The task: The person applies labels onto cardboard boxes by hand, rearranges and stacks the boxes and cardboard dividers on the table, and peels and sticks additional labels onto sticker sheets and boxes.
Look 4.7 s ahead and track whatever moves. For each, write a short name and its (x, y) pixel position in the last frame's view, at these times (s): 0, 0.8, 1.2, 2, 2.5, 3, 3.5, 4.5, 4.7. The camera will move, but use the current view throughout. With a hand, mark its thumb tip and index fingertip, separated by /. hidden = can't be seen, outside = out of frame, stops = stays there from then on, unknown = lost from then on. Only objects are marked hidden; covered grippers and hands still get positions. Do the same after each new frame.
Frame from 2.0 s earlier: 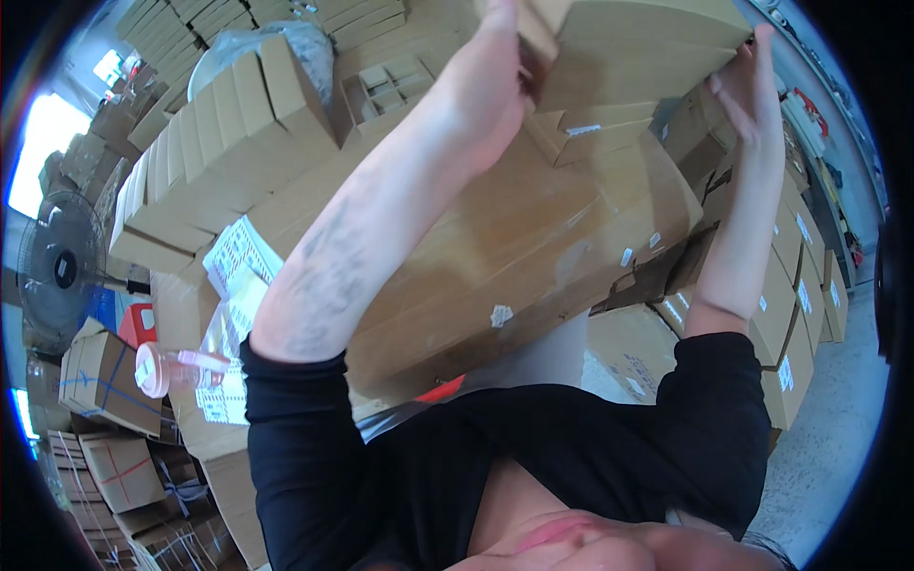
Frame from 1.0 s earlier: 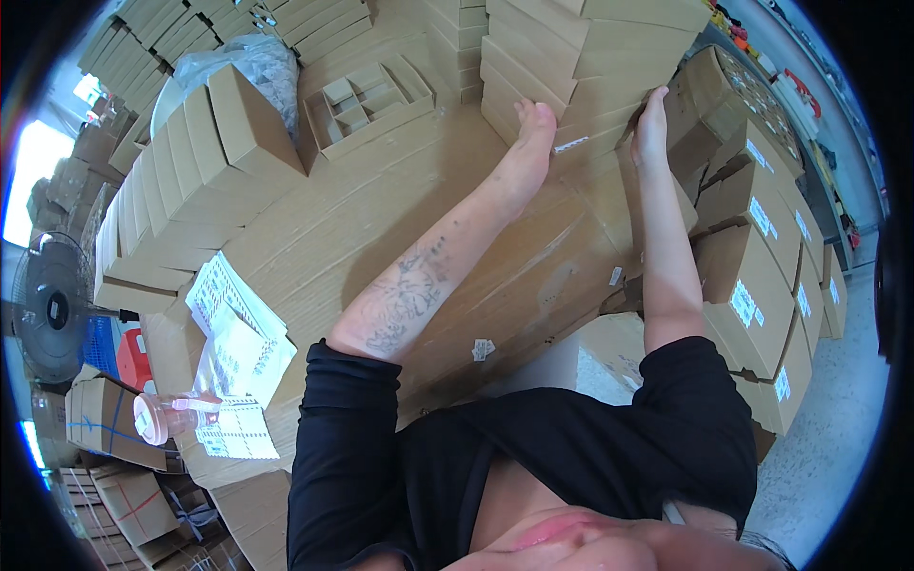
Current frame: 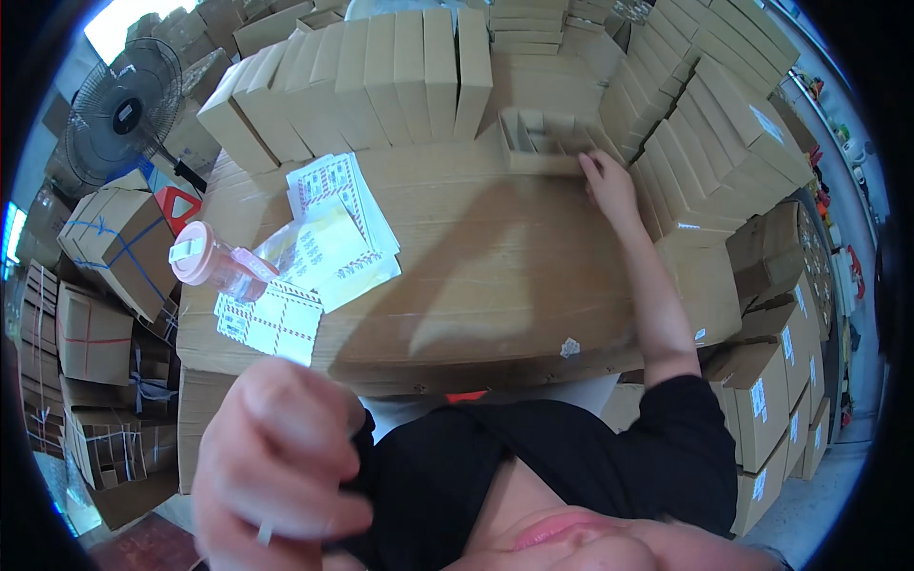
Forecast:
flat cardboard box: (550, 143) (583, 306) stops
flat cardboard box: (473, 71) (486, 45) (519, 41) (549, 80) (579, 189) (575, 196) stops
flat cardboard box: (354, 86) (354, 86) (354, 86) (354, 86) (354, 86) (354, 86) (474, 203) (440, 327) (440, 327)
flat cardboard box: (327, 93) (327, 93) (327, 93) (327, 93) (327, 93) (327, 93) (327, 93) (378, 125) (393, 154)
open cardboard box with dividers: (440, 74) (451, 32) (489, 25) (460, 61) (517, 101) (532, 105) (545, 101) (462, 194) (462, 194)
open cardboard box with dividers: (410, 77) (413, 44) (450, 35) (425, 47) (432, 60) (472, 60) (454, 121) stops
left hand: (392, 549)/(419, 553) (509, 88)/(478, 47) (521, 90)/(511, 56) (448, 72)/(400, 49) (470, 118)/(439, 78) (477, 119)/(463, 105) (429, 284)/(430, 260) (450, 190)/(428, 176) (407, 182)/(395, 178)
right hand: (581, 158)/(586, 164) (548, 213)/(560, 193) (508, 42)/(513, 50) (571, 75)/(582, 69) (541, 144)/(566, 115) (550, 108)/(579, 119) (563, 116)/(579, 124) (448, 143)/(469, 117) (497, 155)/(516, 140)

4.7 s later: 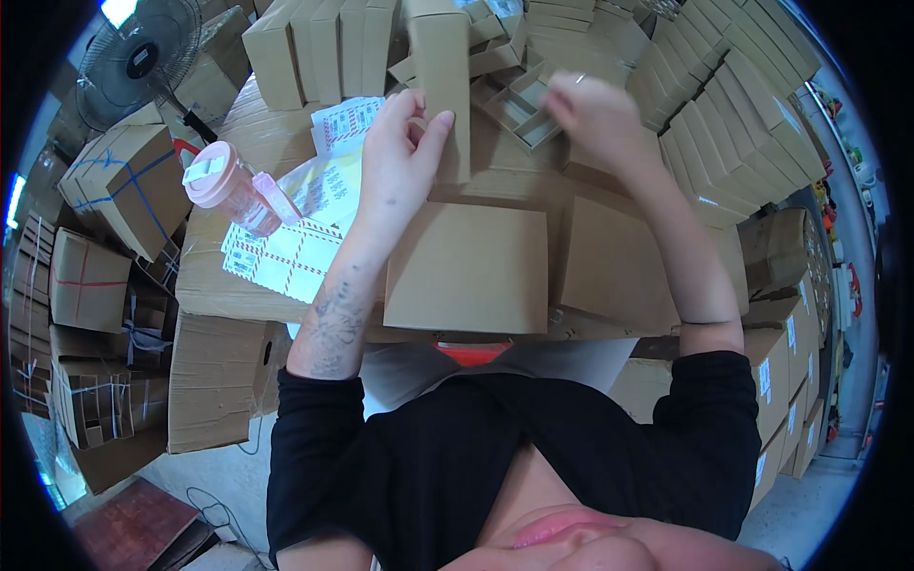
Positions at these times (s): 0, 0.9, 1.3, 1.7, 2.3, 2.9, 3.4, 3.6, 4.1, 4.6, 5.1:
flat cardboard box: (440, 89) (492, 136) stops
open cardboard box with dividers: (526, 106) (565, 71) (557, 73) (570, 79) stops
pink lidded drinking cup: (233, 188) (233, 188) (233, 188) (233, 188) (233, 188) (233, 188) (233, 188) (233, 188) (249, 180) (287, 150) (274, 149)
red-striped label sheet: (278, 257) (278, 257) (278, 257) (278, 257) (278, 257) (278, 257) (278, 257) (292, 257) (317, 257) (233, 278) (363, 192)
left hand: (451, 118)/(437, 114) (463, 159)/(496, 165) (634, 458)/(682, 459) (643, 415)/(661, 406) (515, 232)/(538, 194) (481, 183)/(468, 158) (401, 164)/(393, 170) (226, 251)/(224, 248) (262, 239)/(237, 231) (173, 298)/(154, 285) (335, 137)/(308, 112)
right hand: (535, 107)/(553, 96) (548, 98)/(552, 86) (562, 94)/(575, 74) (545, 112)/(568, 94) (546, 120)/(559, 111) (533, 89)/(547, 99) (443, 193)/(434, 147) (391, 236)/(373, 194) (271, 228)/(273, 175) (303, 200)/(298, 159) (404, 149)/(380, 88)

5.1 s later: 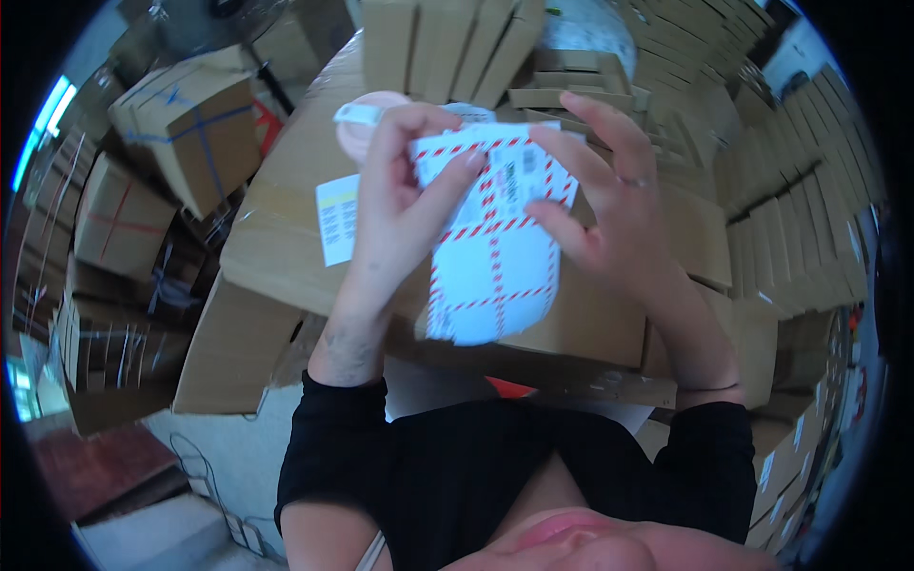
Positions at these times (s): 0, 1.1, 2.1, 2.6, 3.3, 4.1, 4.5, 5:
red-striped label sheet: (493, 231) (536, 244) (552, 261) (576, 270) (557, 219) (545, 211) stops
empty label backing sheet: (493, 236) (548, 232) (556, 250) (573, 252) (515, 160) hidden hidden hidden
Christmas barcode label: hidden (573, 178) (536, 131) (580, 111) (627, 92) (572, 94) (566, 92) (558, 96)
Christmas barcode label: hidden hidden hidden (527, 157) (589, 112) (555, 116) (551, 117) (544, 122)
left hand: (478, 161)/(452, 120) (527, 150)/(533, 153) (531, 162)/(540, 164) (525, 158)/(548, 176) (456, 163)/(457, 172) (552, 324)/(541, 310) (550, 328)/(542, 310) (556, 323)/(551, 301)
right hand: (547, 199)/(553, 131) (583, 170)/(577, 156) (554, 198)/(544, 143) (559, 193)/(542, 158) (599, 143)/(636, 112) (554, 152)/(587, 106) (552, 152)/(580, 106) (550, 153)/(575, 108)

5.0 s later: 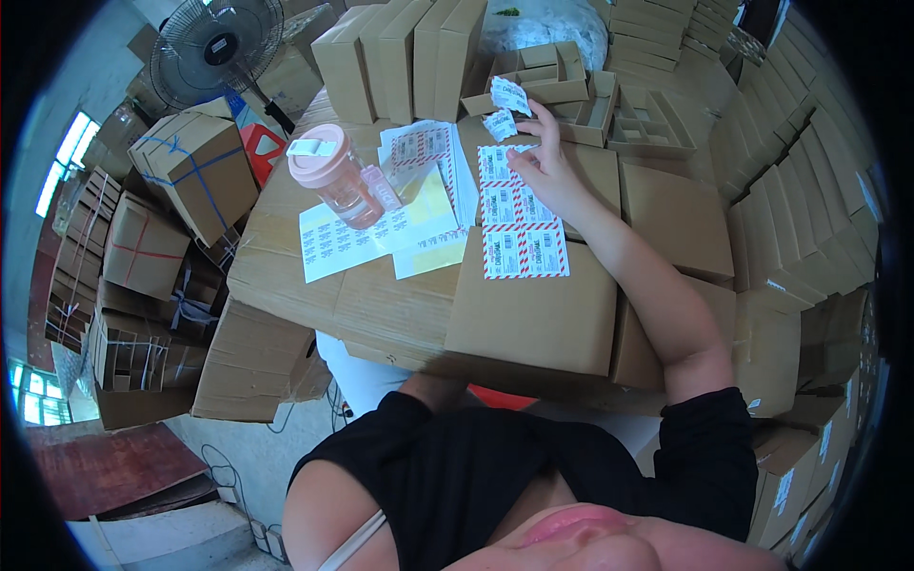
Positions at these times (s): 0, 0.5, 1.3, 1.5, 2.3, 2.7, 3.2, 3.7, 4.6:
red-striped label sheet: (521, 213) (526, 214) (524, 216) (522, 218) (481, 168) (480, 173) (479, 177) (486, 162) (482, 178)
Christmas barcode label: (510, 96) (519, 92) (512, 104) (506, 103) (471, 86) (471, 104) (522, 81) (591, 57) hidden
Christmas barcode label: (500, 124) (504, 127) (516, 151) (511, 150) (480, 98) (473, 117) (471, 138) (537, 63) hidden
Christmas barcode label: hidden hidden hidden hidden hidden hidden (455, 175) (491, 91) (537, 73)
left hand: (541, 329)/(537, 307) (553, 326)/(553, 300) (449, 279)/(453, 277) (507, 236)/(473, 223) (458, 148)/(450, 133) (472, 157)/(461, 127) (467, 162)/(473, 149) (458, 149)/(473, 146) (454, 183)/(470, 182)
right hand: (509, 154)/(531, 104) (516, 154)/(537, 103) (532, 152)/(530, 107) (529, 155)/(528, 108) (517, 171)/(511, 91) (517, 165)/(504, 103) (511, 187)/(476, 186) (531, 148)/(588, 64) (543, 110)/(564, 47)

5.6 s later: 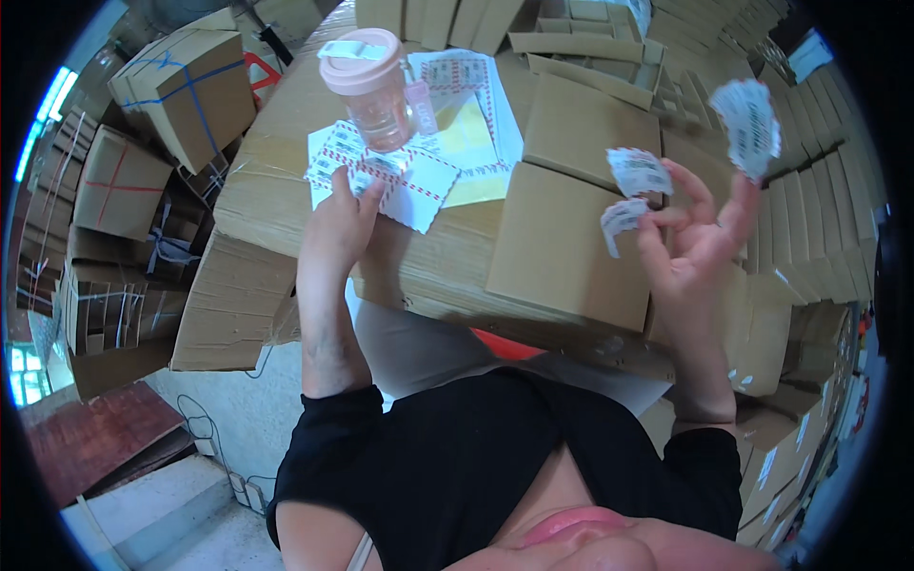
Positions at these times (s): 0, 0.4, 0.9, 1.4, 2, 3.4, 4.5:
Christmas barcode label: hidden (678, 152) (643, 183) (639, 186) (645, 195) hidden hidden
Christmas barcode label: (747, 126) (636, 139) (589, 178) (561, 186) (555, 200) (610, 84) (589, 79)
Christmas barcode label: (638, 171) (561, 229) (550, 249) (552, 251) (555, 251) (563, 129) (557, 142)
Christmas barcode label: (623, 221) (529, 253) (519, 277) (521, 284) (535, 285) (533, 272) (533, 272)
left hand: (376, 184)/(358, 177) (515, 263)/(505, 244) (496, 276)/(501, 224) (496, 284)/(503, 221) (497, 307)/(526, 281) (544, 121)/(544, 117) (533, 149)/(532, 113)
right hand: (646, 217)/(746, 163) (566, 259)/(632, 183) (555, 283)/(611, 214) (555, 289)/(589, 226) (554, 284)/(590, 232) (591, 129)/(637, 67) (572, 154)/(608, 77)

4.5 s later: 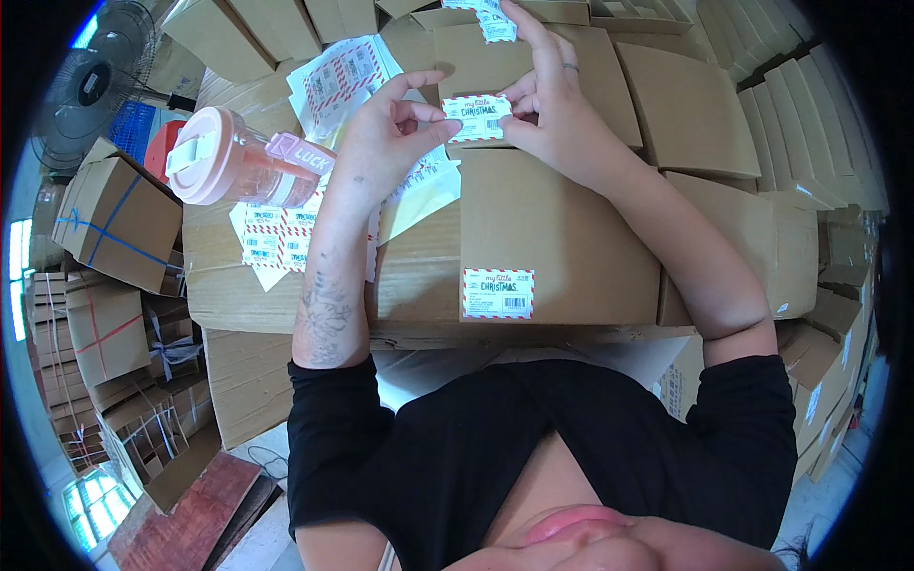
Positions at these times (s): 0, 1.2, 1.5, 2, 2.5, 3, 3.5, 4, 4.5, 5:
Christmas barcode label: hidden hidden hidden outside (717, 56) (706, 58) (706, 52) (699, 216) (680, 291) (678, 299)
Christmas barcode label: (488, 17) (432, 17) (518, 10) (534, 48) (667, 126) (659, 134) (687, 150) (699, 159) stops
Christmas barcode label: (477, 117) (476, 119) (499, 115) (491, 121) stops
left hand: (456, 129)/(442, 83) (454, 133)/(433, 81) (498, 158)/(502, 121) (531, 52)/(521, 45) (647, 131)/(636, 102) (642, 137)/(626, 93) (671, 171)/(680, 138) (689, 205)/(680, 183) (662, 302)/(672, 258) (660, 310)/(673, 261)
right hand: (504, 120)/(513, 4) (510, 122)/(481, 30) (527, 89)/outside (603, 90)/outside (689, 133)/(728, 66) (685, 145)/(715, 69) (694, 140)/(704, 68) (730, 255)/(739, 225) (701, 305)/(708, 291) (700, 315)/(707, 300)

